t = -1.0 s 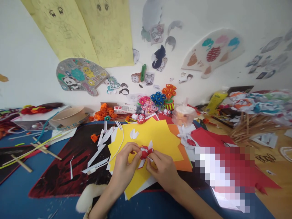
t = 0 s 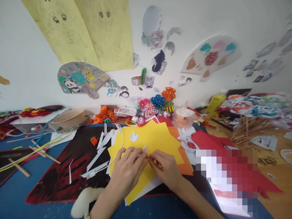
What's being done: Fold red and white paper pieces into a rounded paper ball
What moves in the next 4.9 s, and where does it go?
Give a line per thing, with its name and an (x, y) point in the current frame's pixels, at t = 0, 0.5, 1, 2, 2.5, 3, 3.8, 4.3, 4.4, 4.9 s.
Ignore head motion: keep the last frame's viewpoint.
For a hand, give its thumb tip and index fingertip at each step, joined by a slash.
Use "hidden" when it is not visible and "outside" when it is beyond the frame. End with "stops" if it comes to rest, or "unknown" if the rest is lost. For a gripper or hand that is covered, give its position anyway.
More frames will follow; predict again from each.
left hand: (144, 159)/(147, 155) (146, 159)/(147, 161) (144, 159)/(148, 159) (143, 160)/(148, 161) (144, 158)/(148, 161) (144, 160)/(147, 161) (144, 162)/(146, 164) (141, 156)/(143, 160) (141, 155)/(142, 160) (140, 151)/(141, 156)
right hand: (149, 157)/(149, 163) (149, 161)/(148, 166) (150, 160)/(149, 165) (149, 161)/(147, 161) (149, 161)/(147, 160) (149, 161)/(145, 160) (152, 162)/(147, 164) (146, 161)/(150, 160) (145, 162)/(149, 163) (148, 162)/(148, 169)

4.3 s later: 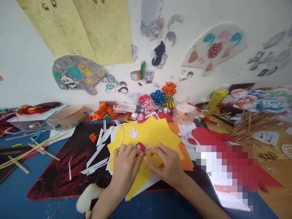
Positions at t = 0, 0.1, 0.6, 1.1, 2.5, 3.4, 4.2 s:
red and white folded paper ball: (141, 148) (142, 148) (142, 151) (143, 153) (145, 146) (148, 150) (147, 148)
left hand: (140, 153)/(142, 157) (140, 152)/(142, 156) (140, 148)/(140, 153) (139, 149)/(142, 153) (144, 156)/(143, 151) (145, 157)/(148, 156) (141, 158)/(149, 156)
right hand: (146, 158)/(149, 157) (145, 159)/(148, 159) (148, 159)/(147, 165) (149, 157)/(149, 165) (151, 150)/(148, 152) (149, 157)/(150, 150) (155, 154)/(148, 153)

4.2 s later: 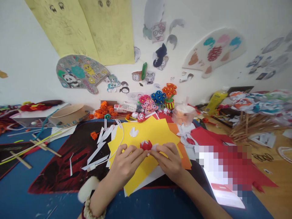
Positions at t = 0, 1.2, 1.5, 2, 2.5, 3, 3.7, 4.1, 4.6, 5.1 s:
left hand: (141, 155)/(148, 153) (140, 156)/(145, 153) (143, 156)/(145, 154) (142, 151)/(143, 156) (142, 149)/(142, 153) (139, 145)/(139, 149) (144, 154)/(145, 151) (145, 155)/(146, 154) (144, 157)/(148, 153) (143, 157)/(147, 153)
right hand: (154, 152)/(147, 151) (150, 152)/(146, 155) (149, 152)/(147, 158) (149, 148)/(147, 150) (147, 150)/(146, 154) (148, 153)/(147, 159) (150, 144)/(151, 147) (149, 150)/(149, 150) (148, 153)/(146, 152) (148, 154)/(147, 157)

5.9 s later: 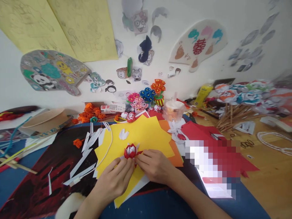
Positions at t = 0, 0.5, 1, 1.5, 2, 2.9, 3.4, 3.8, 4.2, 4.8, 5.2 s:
left hand: (129, 170)/(136, 164) (131, 162)/(133, 160) (131, 164)/(136, 161) (130, 159)/(134, 158) (130, 158)/(132, 159) (132, 157)/(133, 159) (130, 154)/(131, 157) (129, 153)/(129, 156) (135, 164)/(132, 156) (132, 162)/(134, 160) (133, 163)/(136, 161)
right hand: (139, 162)/(139, 166) (141, 158)/(136, 160) (141, 156)/(138, 159) (138, 157)/(136, 160) (138, 157)/(136, 161) (137, 159)/(138, 161) (135, 161)/(137, 164) (135, 161)/(136, 165) (142, 150)/(140, 154) (137, 160)/(138, 152) (137, 161)/(139, 156)

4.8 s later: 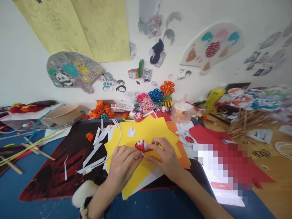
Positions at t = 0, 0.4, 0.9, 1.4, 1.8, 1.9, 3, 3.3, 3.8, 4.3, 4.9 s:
left hand: (141, 157)/(143, 155) (142, 158)/(145, 156) (142, 158)/(145, 157) (142, 158)/(146, 157) (141, 158)/(146, 157) (141, 158)/(146, 157) (141, 156)/(144, 156) (140, 155)/(143, 155) (142, 161)/(145, 161) (139, 155)/(140, 157) (140, 155)/(141, 157)
right hand: (146, 155)/(146, 148) (146, 156)/(147, 152) (147, 154)/(146, 155) (146, 156)/(147, 153) (146, 158)/(145, 157) (146, 158)/(144, 157) (147, 155)/(143, 155) (147, 157)/(146, 160) (147, 159)/(147, 164) (147, 155)/(142, 159) (149, 154)/(145, 159)

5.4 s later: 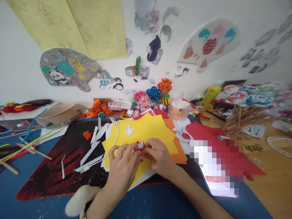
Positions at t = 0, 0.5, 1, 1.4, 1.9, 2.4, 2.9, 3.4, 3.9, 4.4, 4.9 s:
red and white folded paper ball: (141, 147) (138, 145) (140, 147) (139, 147) (139, 147) (138, 149) (142, 153) (136, 149) (137, 147) (138, 148) (141, 151)
left hand: (139, 153)/(142, 155) (135, 148)/(136, 151) (136, 148)/(137, 153) (135, 148)/(137, 152) (137, 150)/(136, 155) (136, 151)/(136, 155) (137, 152)/(136, 157) (134, 148)/(134, 152) (135, 149)/(137, 155) (134, 148)/(133, 153) (135, 149)/(136, 156)
right hand: (146, 151)/(145, 158) (142, 150)/(143, 150) (141, 153)/(143, 156) (140, 155)/(140, 159) (141, 153)/(141, 159) (138, 158)/(143, 142) (137, 164)/(136, 147) (138, 158)/(145, 139) (142, 153)/(138, 157) (142, 153)/(140, 155) (139, 160)/(144, 138)

